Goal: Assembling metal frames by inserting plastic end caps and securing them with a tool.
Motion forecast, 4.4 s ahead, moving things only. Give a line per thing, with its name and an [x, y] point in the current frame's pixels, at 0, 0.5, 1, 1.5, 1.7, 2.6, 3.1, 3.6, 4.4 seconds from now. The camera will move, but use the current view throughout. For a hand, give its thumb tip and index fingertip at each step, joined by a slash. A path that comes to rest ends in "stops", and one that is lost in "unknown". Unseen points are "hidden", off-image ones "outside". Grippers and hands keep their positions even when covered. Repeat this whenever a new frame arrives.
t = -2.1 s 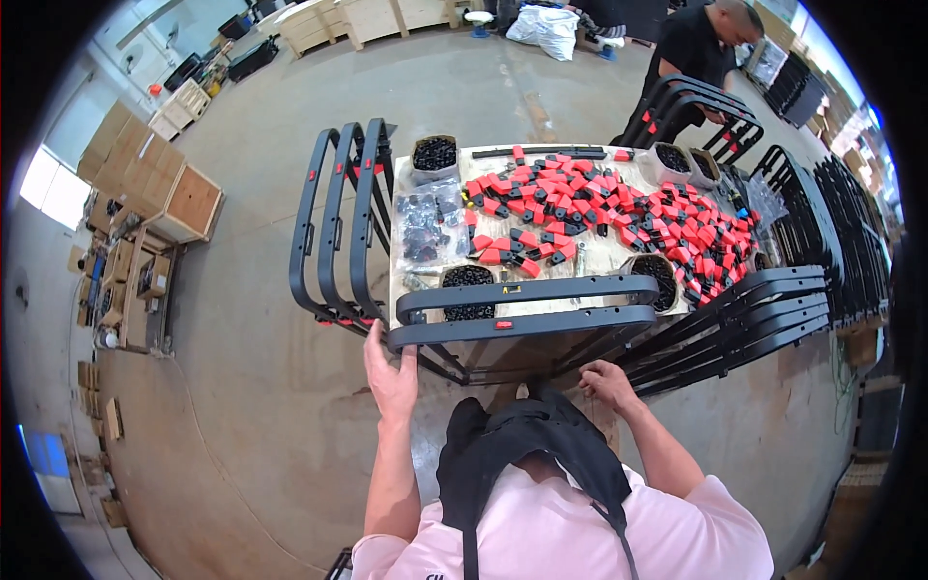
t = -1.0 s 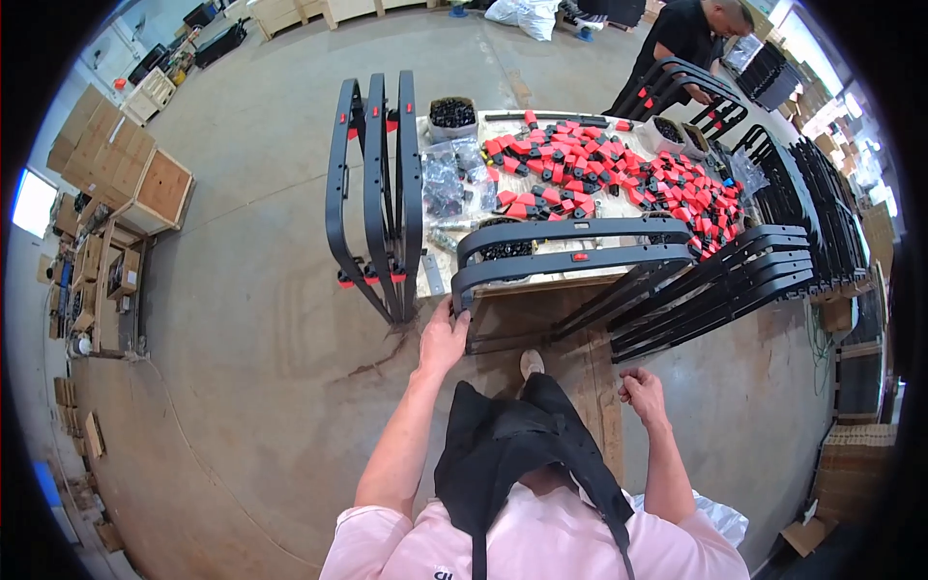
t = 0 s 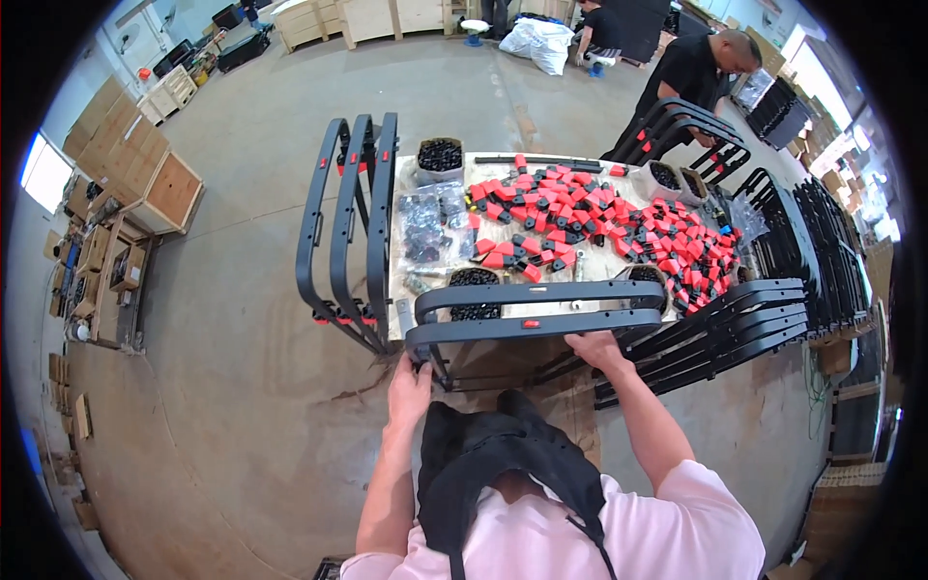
red and black plastic latch: hidden hidden [503, 388] [517, 381] [529, 378] [510, 388] [450, 388] [444, 374] hidden
left hand: [426, 366]/[416, 355] [438, 422]/[429, 406] [495, 375]/[501, 374] [534, 387]/[522, 384] [537, 384]/[535, 376] [518, 393]/[509, 381] [459, 392]/[454, 379] [449, 376]/[443, 364] unknown
right hand: [568, 336]/[570, 328] [532, 278]/[545, 264] [508, 398]/[509, 379] [657, 321]/[658, 317] [644, 303]/[649, 295] [669, 291]/[661, 285] [617, 276]/[615, 271] [395, 356]/[393, 352] [419, 348]/[417, 346]

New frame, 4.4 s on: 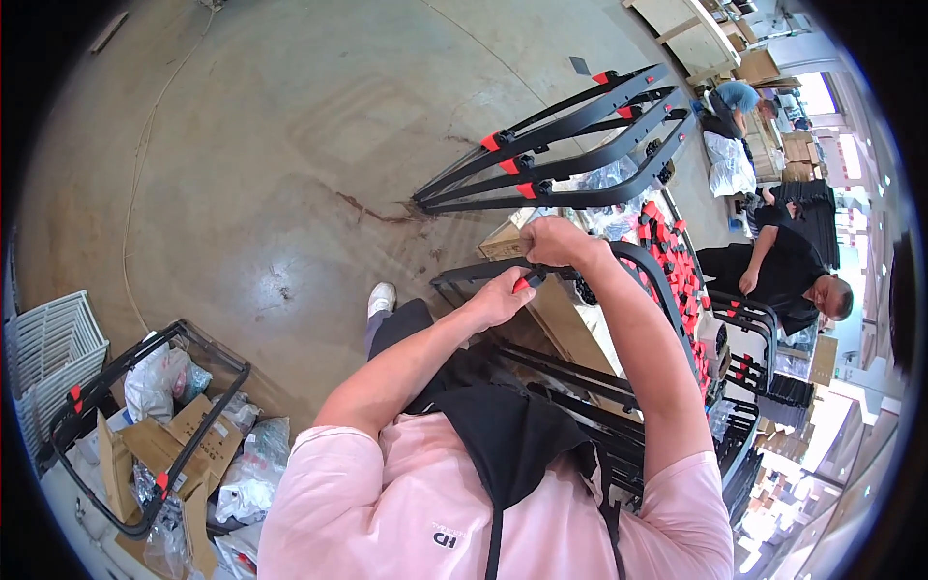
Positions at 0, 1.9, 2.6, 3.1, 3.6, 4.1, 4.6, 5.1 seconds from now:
right hand: [532, 256]/[529, 251] [520, 268]/[520, 254] [523, 262]/[523, 255] [574, 307]/[576, 302] [587, 286]/[593, 278] [579, 297]/[581, 292] [534, 285]/[529, 281] [528, 287]/[529, 280]

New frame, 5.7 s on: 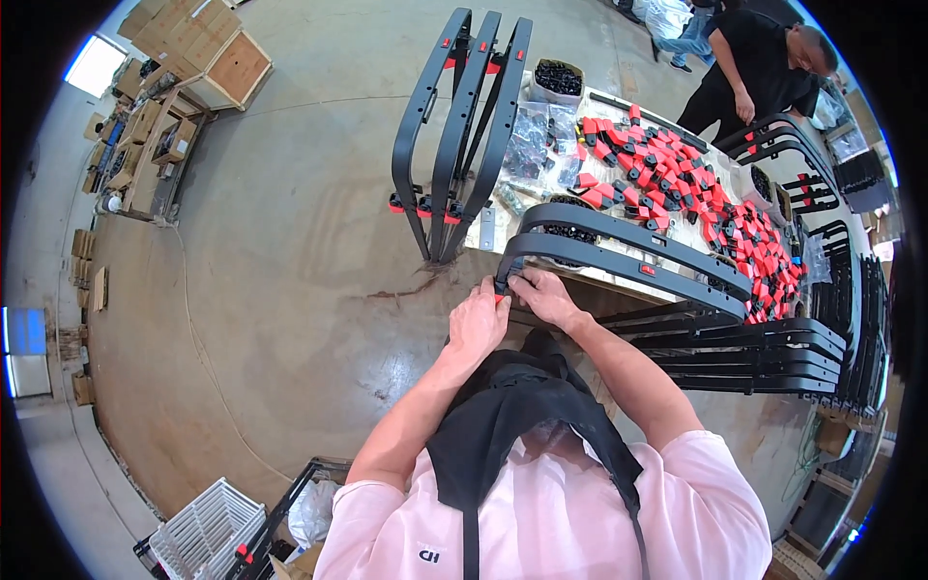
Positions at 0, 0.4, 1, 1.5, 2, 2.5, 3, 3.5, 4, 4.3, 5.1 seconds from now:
left hand: [506, 301]/[488, 279] [507, 300]/[487, 279] [506, 302]/[491, 282] [505, 300]/[489, 280] [505, 301]/[490, 284] [502, 302]/[490, 285] [504, 301]/[487, 283] [503, 300]/[486, 283] [502, 301]/[486, 281] [494, 302]/[482, 283] [486, 302]/[465, 284]
right hand: [511, 285]/[514, 287] [514, 294]/[514, 287] [515, 292]/[516, 281] [513, 286]/[513, 285] [511, 279]/[514, 290] [511, 282]/[512, 292] [508, 277]/[507, 289] [508, 282]/[505, 293] [503, 285]/[499, 287] [499, 280]/[496, 295] [497, 277]/[496, 285]

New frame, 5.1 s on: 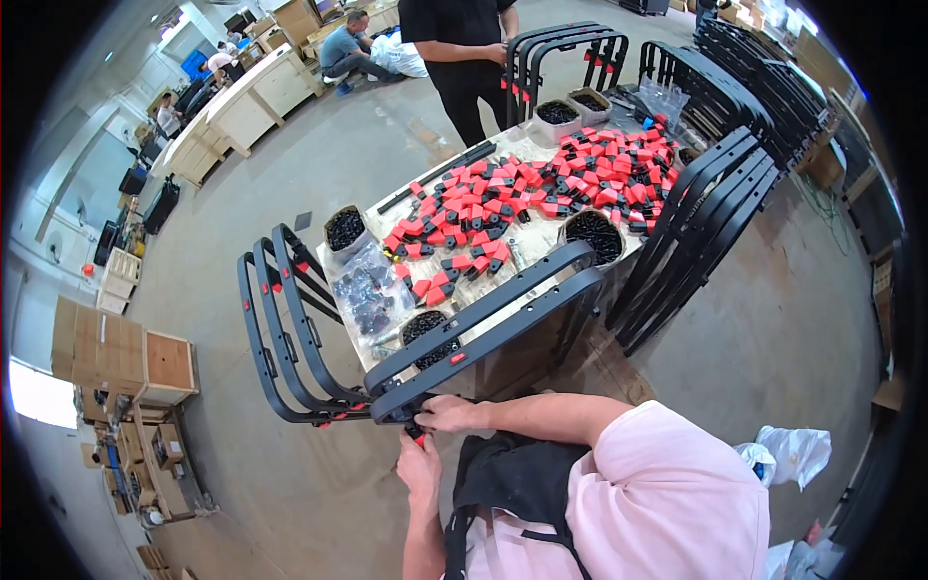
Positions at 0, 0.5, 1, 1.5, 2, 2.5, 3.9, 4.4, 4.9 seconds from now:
red and black plastic latch: hidden hidden hidden [520, 379] [542, 381] [578, 363] [588, 333] [590, 333] [593, 326]
left hand: [431, 436]/[409, 434] [464, 484]/[458, 486] [497, 455]/[490, 450] [517, 380]/[518, 369] [547, 381]/[544, 376] [586, 362]/[578, 354] [597, 335]/[591, 324] stops
right hand: [419, 416]/[430, 417] [480, 283]/[474, 270] [485, 268]/[480, 256] [524, 373]/[520, 378] [608, 249]/[607, 242] [606, 251]/[606, 246] [598, 312]/[593, 310] stops

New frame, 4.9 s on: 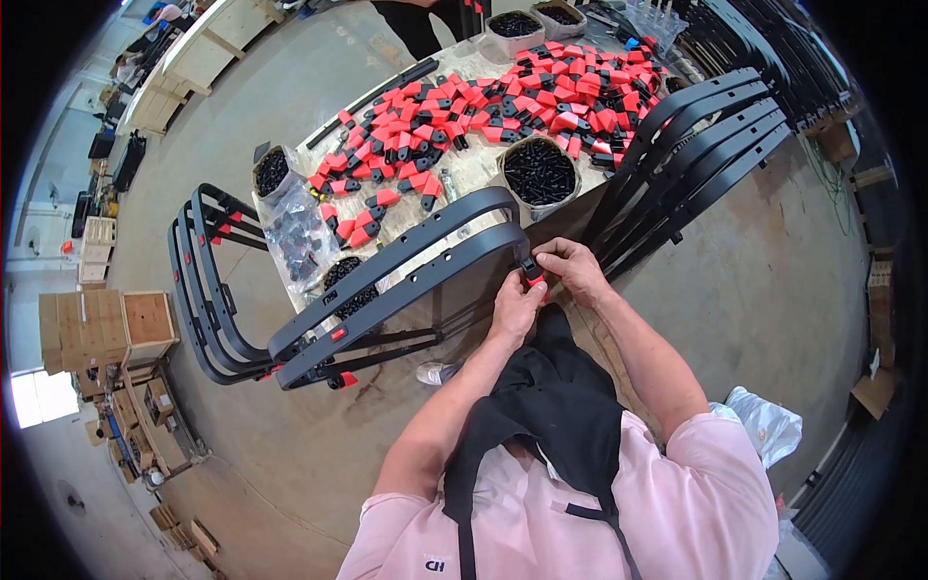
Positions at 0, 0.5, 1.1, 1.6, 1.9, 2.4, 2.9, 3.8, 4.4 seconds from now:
left hand: [543, 283]/[537, 270] [549, 283]/[540, 270] [533, 292]/[530, 271] [381, 302]/[378, 294] [371, 314]/[365, 318] [375, 311]/[362, 306] [377, 307]/[371, 306] [385, 302]/[375, 296] [405, 298]/[405, 296]
right hand: [538, 259]/[533, 255] [546, 259]/[545, 258] [531, 273]/[543, 254] stops

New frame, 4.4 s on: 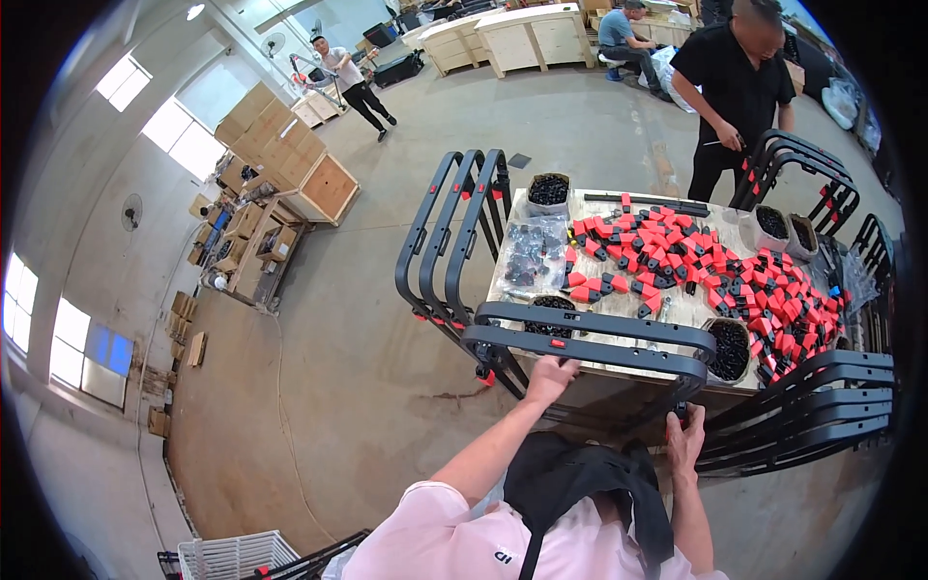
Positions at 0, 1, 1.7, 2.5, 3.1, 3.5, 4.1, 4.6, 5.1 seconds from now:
left hand: [575, 361]/[574, 360] [675, 404]/[674, 407] [676, 406]/[674, 410] [675, 404]/[670, 404] [677, 406]/[672, 410] [676, 405]/[673, 404] [677, 406]/[674, 410] [677, 407]/[670, 420] [676, 397]/[666, 408]

